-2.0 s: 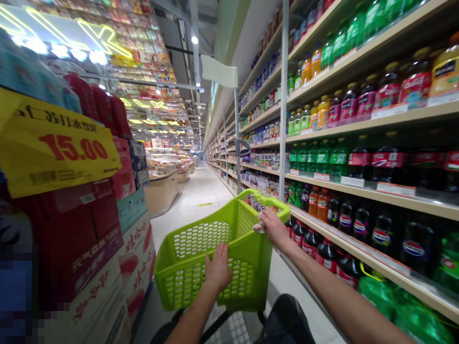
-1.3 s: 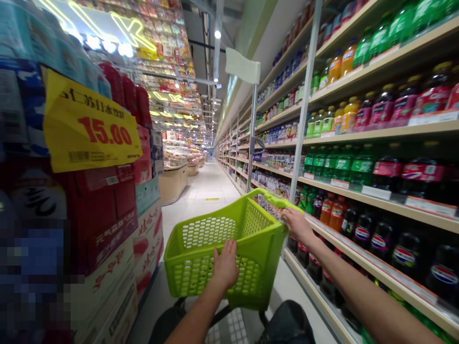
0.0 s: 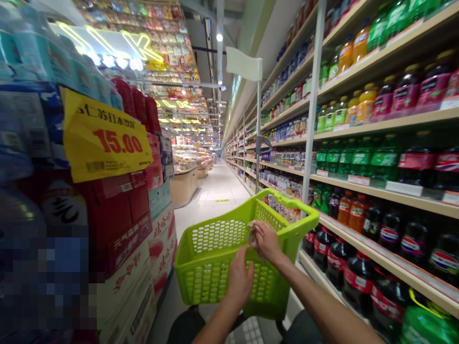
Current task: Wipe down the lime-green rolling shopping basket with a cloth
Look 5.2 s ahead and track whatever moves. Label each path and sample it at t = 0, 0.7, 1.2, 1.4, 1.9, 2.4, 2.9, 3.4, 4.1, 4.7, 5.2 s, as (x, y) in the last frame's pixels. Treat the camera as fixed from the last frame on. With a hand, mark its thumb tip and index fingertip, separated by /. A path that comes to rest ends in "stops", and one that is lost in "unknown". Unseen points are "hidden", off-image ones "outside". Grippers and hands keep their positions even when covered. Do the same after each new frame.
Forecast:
lime-green rolling shopping basket: (242, 256) (250, 255) (253, 257) (253, 257) (246, 258) (251, 260) (250, 258) (251, 258) (250, 259) (254, 256) (252, 255)
small white cloth: (253, 237) (188, 246) (231, 255) hidden hidden hidden hidden hidden hidden hidden hidden
left hand: (251, 262)/(249, 246) (189, 254)/(191, 239) (235, 261)/(236, 255) (208, 265)/(217, 257) (204, 259)/(214, 246) (202, 257)/(211, 245) (205, 258)/(215, 244) (251, 251)/(258, 243) (200, 260)/(211, 246) unknown
right hand: (259, 229)/(251, 224) (269, 238)/(265, 225) (263, 246)/(260, 244) (274, 242)/(277, 241) (259, 242)/(263, 243) (262, 242)/(266, 243) (263, 242)/(263, 240) (277, 234)/(273, 231) (275, 235)/(272, 232) (276, 234)/(274, 232) (277, 229)/(277, 228)

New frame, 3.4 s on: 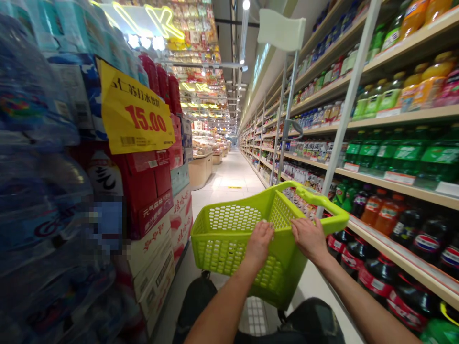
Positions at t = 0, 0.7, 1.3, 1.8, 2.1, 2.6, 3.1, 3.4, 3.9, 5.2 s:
lime-green rolling shopping basket: (264, 244) (263, 244) (266, 243) (265, 241) (265, 239) (263, 238) (263, 236) stops
small white cloth: hidden hidden hidden hidden hidden (197, 239) (206, 241) (214, 262) (230, 255) (247, 262)
left hand: (265, 238)/(272, 231) (215, 238)/(225, 228) unknown
right hand: (293, 225)/(289, 222) (291, 225)/(288, 222) (292, 225)/(290, 223) (293, 220)/(293, 219) (295, 219)/(294, 219) (271, 227)/(270, 219) (212, 248)/(205, 240) (213, 269)/(209, 266) (237, 250)/(229, 235) (249, 269)/(241, 263)

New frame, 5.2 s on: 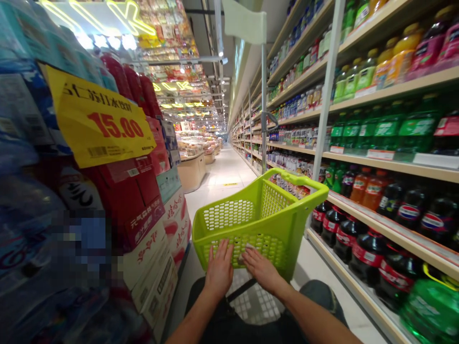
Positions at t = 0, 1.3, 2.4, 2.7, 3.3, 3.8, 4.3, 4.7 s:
small white cloth: (244, 255) (273, 242) (264, 237) (248, 254) (208, 250) (217, 243) (242, 231) (247, 234)
left hand: (226, 265)/(234, 245) (265, 250)/(267, 229) (247, 249)/(248, 228) (227, 258)/(231, 236) (192, 263)/(193, 241) (200, 259)/(202, 238) (230, 250)/(233, 227) (232, 248)/(234, 226)
right hand: (246, 262)/(238, 257) (282, 243)/(271, 234) (273, 242)/(263, 234) (253, 253)/(244, 248) (214, 262)/(205, 257) (224, 254)/(216, 247) (250, 242)/(240, 235) (256, 243)/(247, 236)

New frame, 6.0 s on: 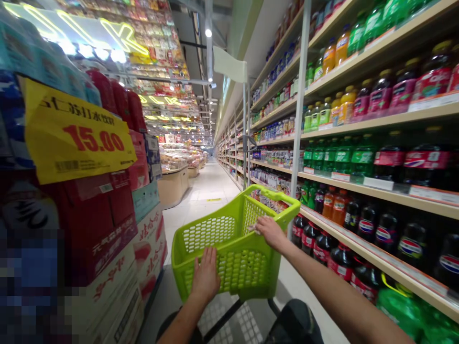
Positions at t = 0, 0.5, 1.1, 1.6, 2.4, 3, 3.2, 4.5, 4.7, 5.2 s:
lime-green rolling shopping basket: (233, 247) (234, 249) (238, 244) (238, 239) (240, 234) (244, 236) (245, 232) stops
small white cloth: (254, 227) (251, 232) (256, 226) (244, 235) (238, 249) (261, 249) (248, 250) (266, 246) (238, 252) (259, 256)
left hand: (213, 278)/(214, 250) (216, 278)/(215, 250) (220, 279)/(217, 250) (214, 285)/(210, 256) (227, 286)/(228, 257) (225, 273)/(226, 251) (224, 276)/(226, 251) (226, 269)/(233, 248) (216, 275)/(224, 252) (239, 286)/(250, 264)
right hand: (263, 228)/(257, 227) (259, 234)/(251, 229) (260, 232)/(251, 227) (249, 242)/(240, 235) (246, 255)/(236, 246) (271, 255)/(262, 245) (255, 259)/(245, 248) (267, 256)/(259, 245) (252, 267)/(242, 257) (269, 272)/(259, 261)

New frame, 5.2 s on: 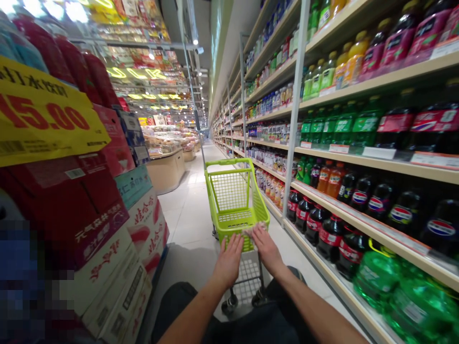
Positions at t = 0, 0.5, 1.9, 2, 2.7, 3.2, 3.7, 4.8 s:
lime-green rolling shopping basket: (235, 209) (237, 208) (232, 211) (233, 212) (234, 211) (237, 211) (239, 212) (222, 213)
small white cloth: (251, 232) (263, 240) (233, 230) (232, 231) (209, 244) (240, 234) (258, 230) (243, 230)
left hand: (231, 260)/(242, 240) (243, 261)/(254, 240) (219, 256)/(225, 231) (220, 256)/(226, 232) (200, 258)/(204, 235) (216, 251)/(220, 228) (220, 250)/(225, 230) (223, 263)/(225, 234)
right hand: (260, 245)/(250, 236) (273, 249)/(262, 238) (245, 237)/(234, 229) (241, 238)/(231, 231) (222, 251)/(212, 245) (248, 248)/(237, 240) (266, 233)/(256, 221) (246, 233)/(236, 222)

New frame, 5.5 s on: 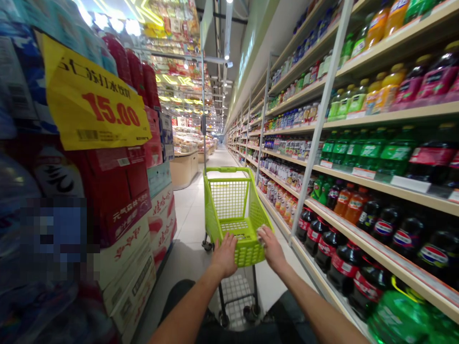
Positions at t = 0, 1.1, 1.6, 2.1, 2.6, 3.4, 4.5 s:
lime-green rolling shopping basket: (235, 219) (239, 219) (239, 218) (240, 220) (241, 220) (246, 218) (246, 222)
small white cloth: (261, 239) (248, 238) (243, 237) (245, 236) (254, 235) (246, 238) (279, 236)
left hand: (233, 265)/(236, 239) (228, 264)/(233, 239) (228, 261)/(233, 238) (225, 259)/(229, 236) (225, 258)/(230, 235) (228, 256)/(237, 236) (264, 271)/(267, 247)
right hand: (264, 243)/(255, 233) (253, 243)/(246, 237) (254, 245)/(245, 237) (252, 245)/(243, 237) (258, 244)/(249, 235) (252, 250)/(243, 241) (286, 243)/(277, 233)

